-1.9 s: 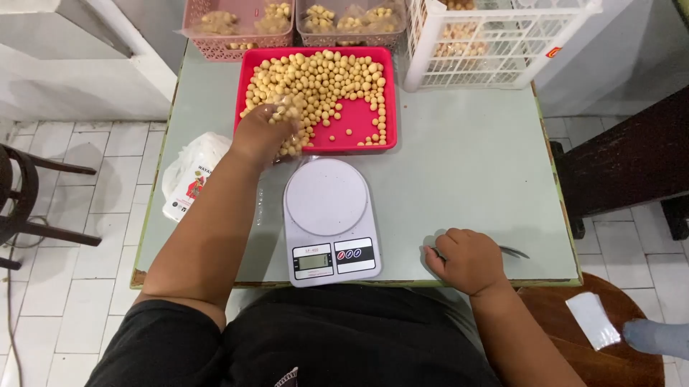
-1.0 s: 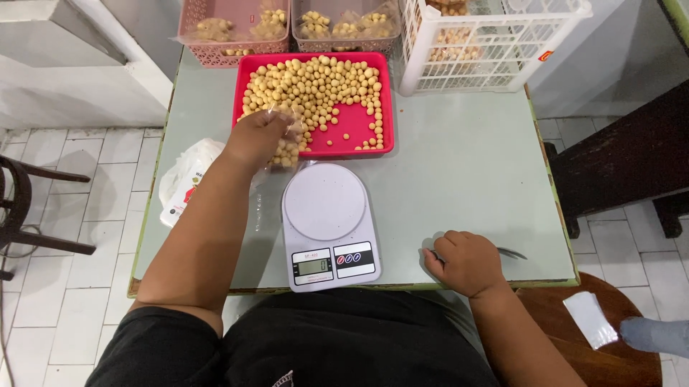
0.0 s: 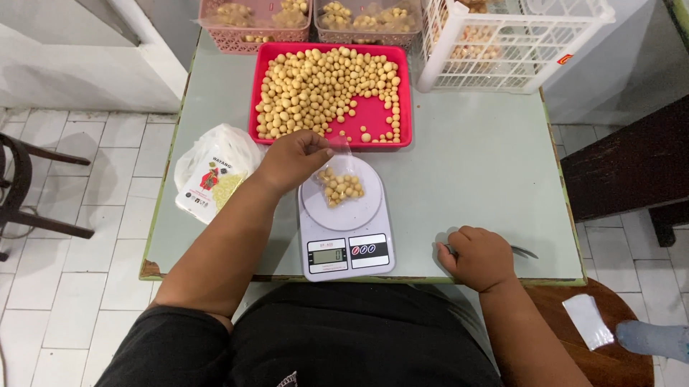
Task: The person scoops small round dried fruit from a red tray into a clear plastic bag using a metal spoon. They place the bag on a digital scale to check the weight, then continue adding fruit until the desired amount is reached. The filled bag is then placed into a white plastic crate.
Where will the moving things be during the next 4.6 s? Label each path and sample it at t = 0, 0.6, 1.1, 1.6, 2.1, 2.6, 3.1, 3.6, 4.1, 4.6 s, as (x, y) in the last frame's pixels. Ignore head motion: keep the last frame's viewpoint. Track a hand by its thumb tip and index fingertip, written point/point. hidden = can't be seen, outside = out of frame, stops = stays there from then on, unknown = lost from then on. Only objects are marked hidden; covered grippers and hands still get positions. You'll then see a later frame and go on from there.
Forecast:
small clear plastic bag of round dried fruit: (339, 181) (340, 182) (341, 181) (349, 210) (336, 194) (323, 124) outside hidden hidden hidden
metal spoon: (517, 250) (518, 250) (517, 251) (470, 217) (429, 148) (435, 82) (439, 30) outside (439, 28) (458, 86)
left hand: (328, 156)/(327, 148) (329, 152)/(324, 146) (322, 164)/(326, 145) (353, 212)/(360, 205) (333, 190)/(330, 180) (328, 164)/(314, 132) (327, 164)/(319, 145) (326, 165)/(318, 147) (325, 166)/(319, 155) (286, 185)/(287, 174)
right hand: (441, 247)/(460, 255) (441, 244)/(460, 253) (440, 244)/(461, 252) (379, 226)/(389, 203) (352, 193)/(364, 191) (349, 103)/(341, 110) outside (390, 8)/(396, 15) (358, 37)/(380, 43) (411, 170)/(411, 153)

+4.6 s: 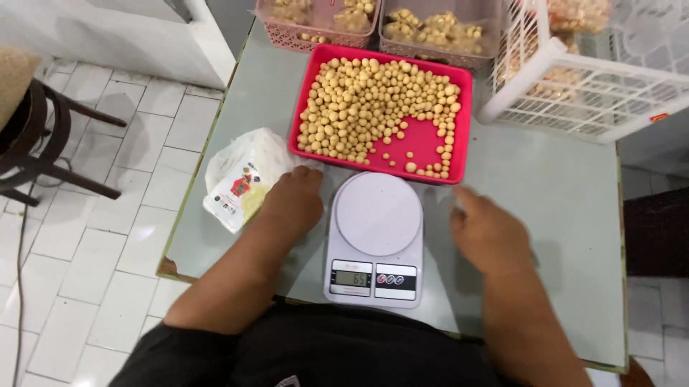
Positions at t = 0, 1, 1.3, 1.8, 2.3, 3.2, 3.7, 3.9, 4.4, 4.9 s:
small clear plastic bag: hidden (353, 185) (413, 198) (409, 213) (416, 226) (403, 215) (406, 224) (398, 227) (401, 209) (396, 199)
metal spoon: (535, 136) (540, 252) (530, 244) (511, 228) (488, 209) (471, 228) (422, 232) (404, 232) (411, 213) (437, 200)
left hand: (312, 194)/(316, 181) (341, 184)/(344, 167) (385, 196)/(376, 173) (390, 221)/(388, 172) (396, 219)/(397, 217) (394, 218)/(390, 209) (399, 227)/(397, 209) (404, 242)/(396, 217) (406, 244)/(397, 188) (377, 203)/(395, 169)
right hand: (454, 213)/(457, 193) (462, 213)/(461, 210) (438, 217)/(450, 188) (441, 223)/(433, 218) (458, 246)/(445, 247) (563, 301)/(522, 269) (440, 254)/(431, 246) (417, 253)/(407, 248) (447, 220)/(430, 216) (473, 209)/(465, 199)

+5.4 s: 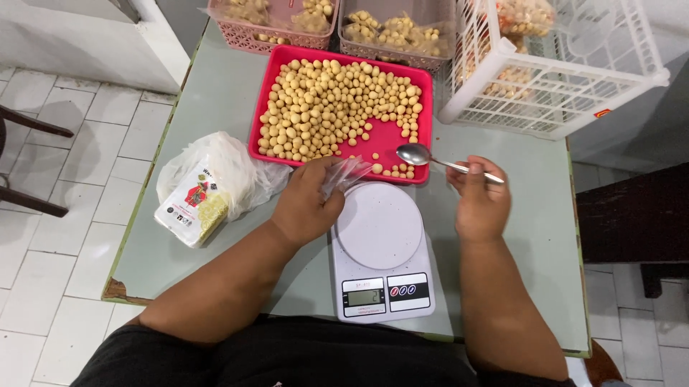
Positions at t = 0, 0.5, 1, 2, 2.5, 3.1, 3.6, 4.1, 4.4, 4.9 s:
small clear plastic bag: (344, 175) (345, 173) (335, 163) (335, 164) (337, 169) (332, 163) (333, 167) (338, 175) (333, 166) (332, 169)
metal spoon: (445, 163) (399, 169) (401, 163) (416, 137) (378, 151) (390, 145) (415, 137) (379, 161) (411, 115) (394, 138)
right hand: (478, 168)/(475, 160) (429, 163)/(421, 158) (428, 155)/(427, 150) (458, 111)/(456, 107) (418, 144)/(409, 135) (409, 130)/(405, 129) (458, 112)/(456, 109) (408, 160)/(400, 151) (439, 117)/(434, 112) (413, 130)/(406, 123)

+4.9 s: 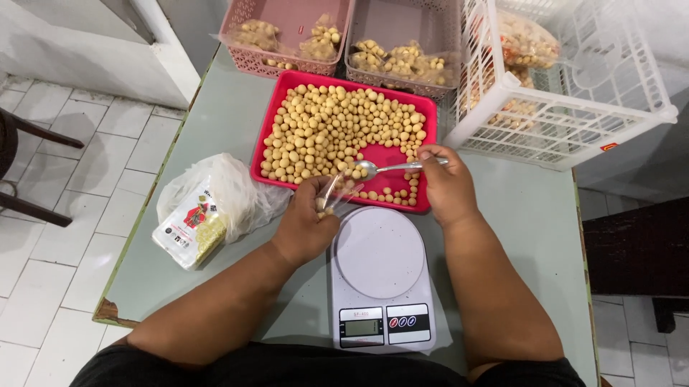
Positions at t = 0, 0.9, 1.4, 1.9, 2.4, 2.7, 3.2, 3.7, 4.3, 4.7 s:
small clear plastic bag: (335, 195) (338, 200) (337, 197) (339, 195) (340, 199) (342, 202) (332, 211) (349, 250) (359, 223) (344, 202)
metal spoon: (398, 167) (381, 189) (402, 158) (408, 164) (417, 172) (402, 182) (446, 204) (443, 199) (441, 194) (439, 192)
left hand: (332, 221)/(329, 184) (334, 223)/(336, 183) (332, 222)/(335, 182) (333, 224)/(331, 183) (335, 222)/(333, 182) (336, 225)/(337, 185) (328, 237)/(342, 199) (335, 273)/(378, 238) (355, 248)/(369, 211) (328, 212)/(351, 195)
right hand: (417, 159)/(411, 152) (406, 179)/(399, 175) (428, 151)/(425, 147) (440, 147)/(437, 143) (456, 145)/(451, 145) (436, 156)/(431, 156) (560, 265)/(523, 237) (372, 251)/(372, 243) (382, 221)/(381, 221) (490, 181)/(475, 168)

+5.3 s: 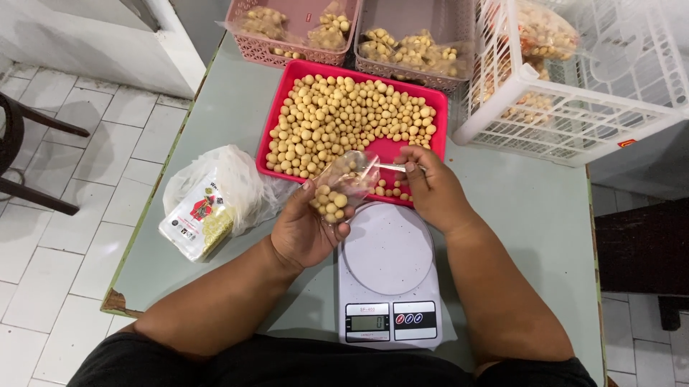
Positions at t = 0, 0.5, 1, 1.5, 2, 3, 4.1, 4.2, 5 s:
small clear plastic bag: (339, 191) (333, 188) (333, 188) (342, 196) (328, 185) (335, 187) (327, 177) (327, 176) (342, 193)
metal spoon: (388, 167) (394, 164) (437, 155) (395, 183) (416, 148) (444, 159) (393, 163) (397, 161) (426, 166)
left hand: (313, 178)/(343, 190) (300, 169)/(328, 186) (299, 172)/(329, 178) (311, 177)/(344, 184) (296, 171)/(326, 184) (301, 176)/(328, 180) (309, 179)/(329, 177) (310, 178)/(327, 177) (335, 193)/(342, 188)
right hand: (411, 161)/(400, 152) (427, 158)/(421, 148) (500, 149)/(500, 140) (448, 182)/(434, 176) (442, 154)/(436, 142) (509, 144)/(509, 137) (432, 156)/(421, 153) (437, 153)/(426, 148) (490, 151)/(485, 144)

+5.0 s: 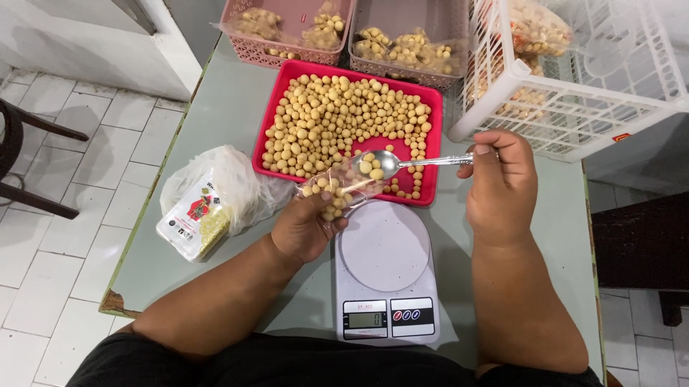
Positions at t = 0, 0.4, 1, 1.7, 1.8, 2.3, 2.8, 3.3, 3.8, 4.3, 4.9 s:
small clear plastic bag: (337, 191) (345, 196) (312, 177) (350, 215) (354, 218) (361, 224) (355, 224) (355, 223) (356, 218) (353, 221) (369, 241)
metal spoon: (420, 162) (416, 170) (462, 152) hidden hidden hidden hidden hidden hidden hidden hidden
left hand: (330, 191)/(336, 186) (338, 207)/(346, 185) (298, 192)/(318, 164) (349, 242)/(353, 198) (352, 245)/(356, 201) (362, 243)/(362, 200) (366, 238)/(366, 215) (360, 213)/(363, 212) (352, 199)/(364, 204) (362, 233)/(371, 201) (369, 236)/(374, 234)
right hand: (483, 146)/(478, 140) (485, 156)/(476, 154) (523, 150)/(548, 132) (370, 216)/(368, 210) (381, 207)/(375, 209) (385, 233)/(381, 231) (366, 226)/(367, 217) (369, 218)/(362, 193) (367, 214)/(371, 166) (374, 210)/(368, 207) (381, 230)/(378, 234)

